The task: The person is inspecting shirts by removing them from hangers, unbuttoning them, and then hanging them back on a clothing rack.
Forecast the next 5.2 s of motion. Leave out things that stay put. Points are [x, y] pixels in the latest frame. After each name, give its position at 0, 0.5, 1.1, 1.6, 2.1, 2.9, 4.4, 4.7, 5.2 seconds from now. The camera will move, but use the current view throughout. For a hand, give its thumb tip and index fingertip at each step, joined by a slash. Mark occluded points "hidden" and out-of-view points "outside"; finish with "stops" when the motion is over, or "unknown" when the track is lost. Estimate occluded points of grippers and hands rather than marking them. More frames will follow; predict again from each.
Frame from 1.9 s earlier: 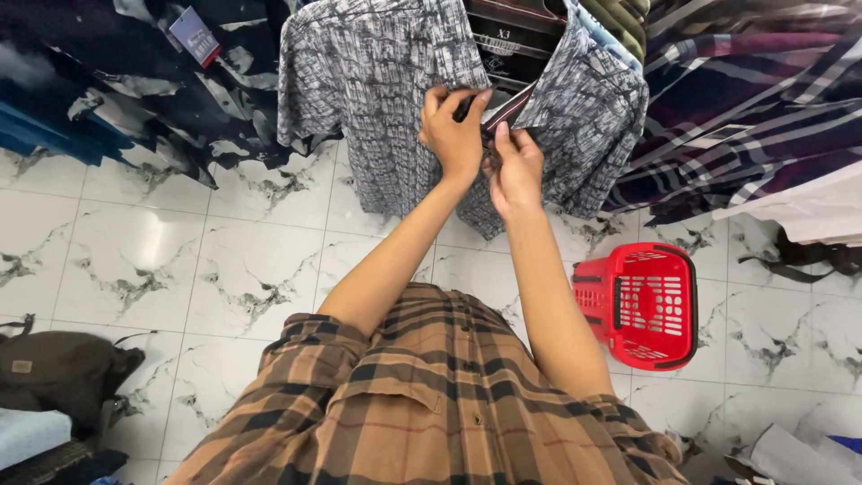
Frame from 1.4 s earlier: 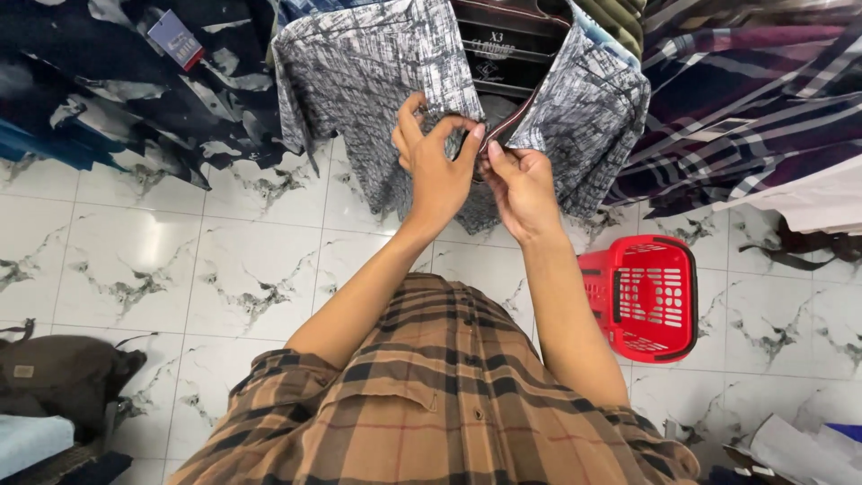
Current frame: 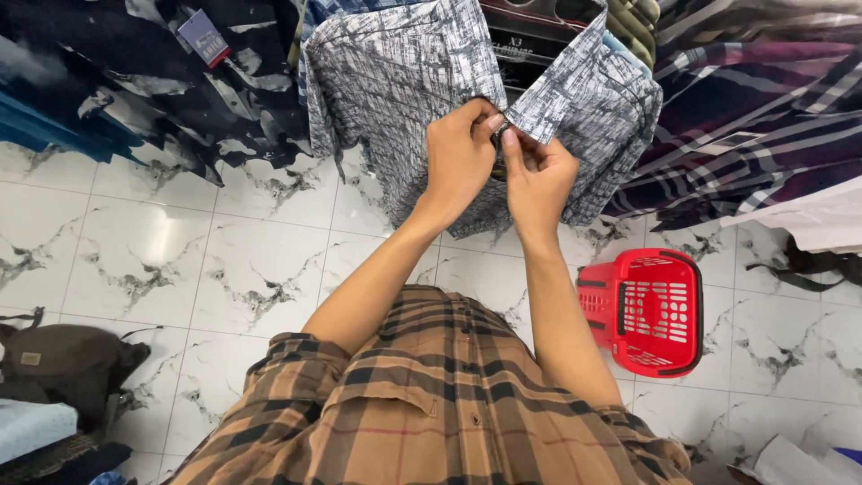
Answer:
grey and white patterned shirt: [482, 115] [482, 115] [486, 114] [474, 129] [482, 124] [465, 140] [445, 229] [445, 299] [441, 276]
left hand: [499, 115]/[502, 122] [489, 112]/[488, 117] [488, 102]/[496, 107] [385, 53]/[390, 24] [370, 30]/[354, 13] [154, 111]/[184, 78] [301, 290]/[299, 283] [252, 281]/[254, 293] [269, 313]/[274, 297]
right hand: [511, 134]/[510, 136] [507, 122]/[503, 133] [528, 90]/[520, 136] [610, 107]/[641, 88] [632, 107]/[657, 91] [762, 187]/[757, 185] [543, 329]/[540, 331] [639, 319]/[624, 320] [605, 345]/[597, 330]

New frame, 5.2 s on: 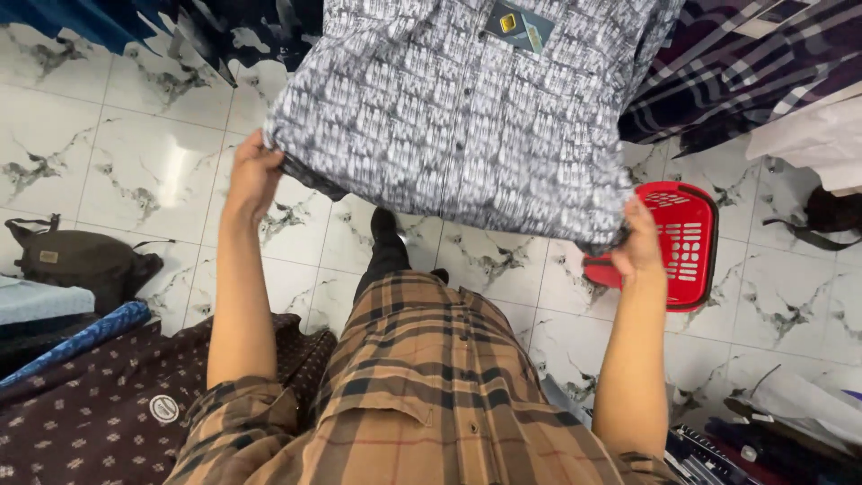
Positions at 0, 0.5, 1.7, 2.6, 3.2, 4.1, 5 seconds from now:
grey and white patterned shirt: [465, 108] [476, 114] [488, 55] [477, 41] outside outside outside
left hand: [286, 141]/[292, 124] [318, 114]/[317, 119] [299, 31]/[294, 35] outside outside outside outside
right hand: [626, 192]/[619, 183] [645, 166]/[624, 171] [662, 125]/[654, 124] [710, 139]/[730, 136] outside outside outside

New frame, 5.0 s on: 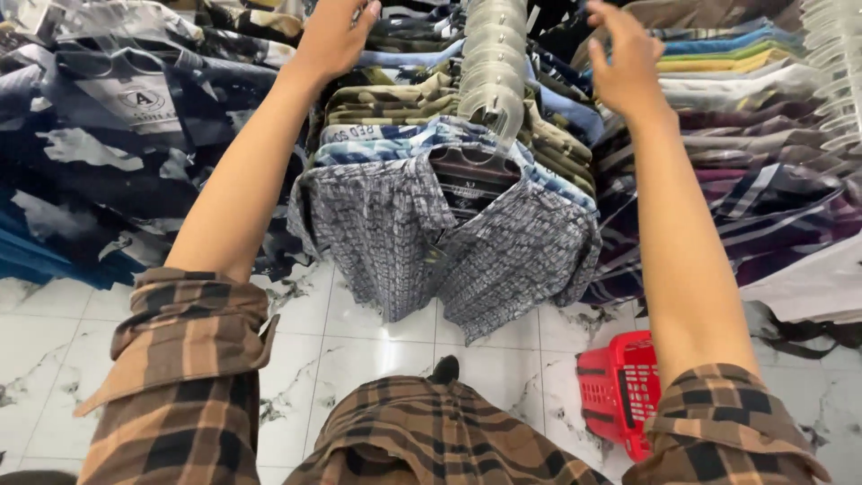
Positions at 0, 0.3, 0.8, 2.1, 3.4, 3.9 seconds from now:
navy and white print shirt: [424, 27] [433, 19] [437, 14] outside stops
black printed shirt: [424, 38] [424, 38] [424, 38] [439, 26] outside outside
left hand: [378, 9]/outside [403, 16]/[415, 13] [401, 26]/[408, 34] [413, 39]/[410, 28] outside/[397, 18] [413, 44]/[408, 34]
right hand: [595, 46]/[588, 14] [540, 48]/[530, 41] [531, 56]/[520, 54] [536, 55]/[546, 65] [543, 21]/[538, 5] [535, 66]/[534, 59]

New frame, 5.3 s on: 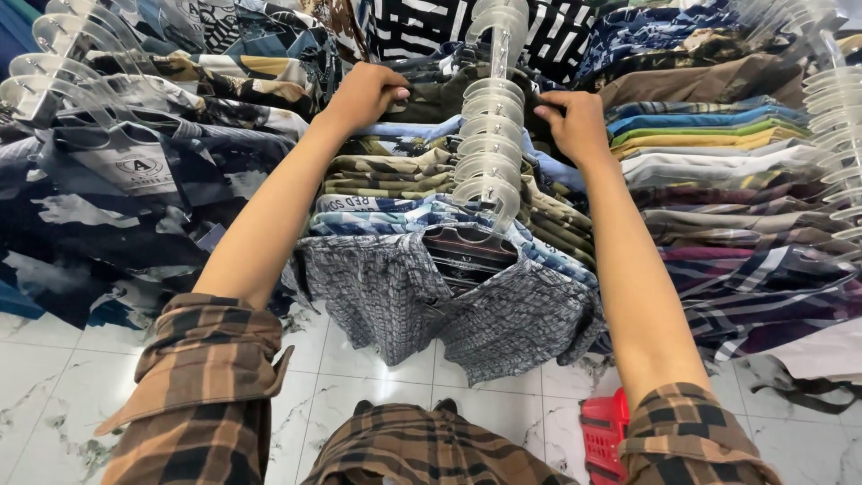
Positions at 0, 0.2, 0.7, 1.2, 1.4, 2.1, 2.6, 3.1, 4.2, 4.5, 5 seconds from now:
light blue shirt: [434, 131] [434, 131] [438, 129] [440, 115] [440, 110] [437, 119] [435, 118] [428, 112] stops
dark green and navy camouflage shirt: [434, 145] [434, 145] [434, 145] [434, 145] [434, 145] [431, 143] [430, 142] [428, 142] [428, 129] [427, 133] [421, 133]
left hand: [409, 93]/[410, 90] [409, 101]/[412, 85] [407, 125]/[398, 130] [419, 114]/[403, 128] [418, 108]/[405, 119] [399, 140]/[393, 142] [405, 122]/[401, 119] [396, 148]/[396, 129] [397, 124]/[391, 133] [401, 135]/[403, 118] [392, 164]/[392, 168]
right hand: [536, 110]/[538, 97] [547, 113]/[550, 98] [542, 160]/[537, 151] [542, 134]/[539, 152] [535, 126]/[534, 134] [544, 152]/[538, 148] [544, 145]/[541, 135] [538, 187]/[536, 168] [550, 151]/[546, 134] [542, 162]/[544, 138] [541, 207]/[531, 195]

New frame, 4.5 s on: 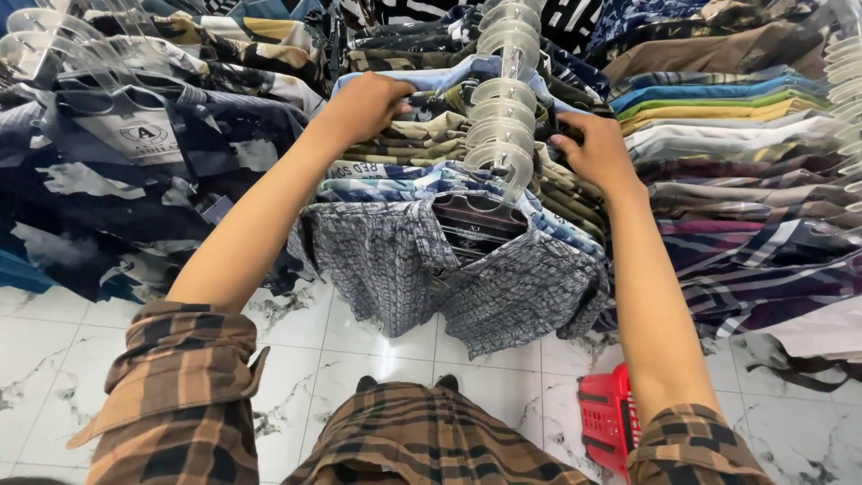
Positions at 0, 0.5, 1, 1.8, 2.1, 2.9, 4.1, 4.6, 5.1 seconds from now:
blue shirt with RED SOX lettering: [418, 171] [418, 171] [418, 171] [418, 171] [418, 171] [418, 171] [418, 171] [427, 167] [431, 160]
left hand: [410, 106]/[412, 89] [400, 137]/[400, 141] [407, 122]/[404, 128] [403, 153]/[405, 142] [393, 159]/[404, 146] [408, 159]/[411, 140] [404, 154]/[406, 150] [394, 169]/[399, 170] [396, 150]/[406, 142]
right hand: [554, 136]/[557, 111] [553, 181]/[543, 169] [559, 158]/[550, 145] [547, 194]/[539, 180] [553, 175]/[545, 165] [553, 197]/[547, 176] [548, 188]/[551, 178] [552, 196]/[551, 193] [551, 193]/[553, 185]

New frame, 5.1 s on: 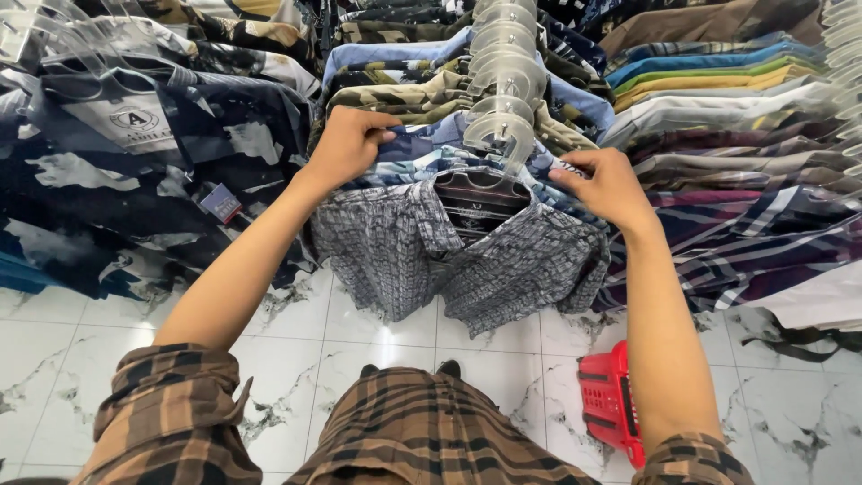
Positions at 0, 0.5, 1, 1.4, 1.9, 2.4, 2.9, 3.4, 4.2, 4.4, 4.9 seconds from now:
left hand: [394, 130]/[403, 122] [389, 140]/[399, 138] [382, 142]/[392, 143] [392, 159]/[398, 157] [389, 158]/[396, 160] [378, 143]/[395, 143] [392, 160]/[394, 152] [391, 189]/[391, 177] [402, 175]/[407, 175] [399, 178]/[405, 176] [491, 150]/[483, 75]
right hand: [551, 167]/[553, 160] [549, 165]/[551, 156] [552, 159]/[556, 155] [556, 188]/[548, 178] [550, 196]/[544, 183] [549, 174]/[543, 171] [552, 193]/[556, 183] [549, 209]/[549, 202] [553, 183]/[554, 179] [557, 198]/[558, 186] [509, 157]/[552, 83]

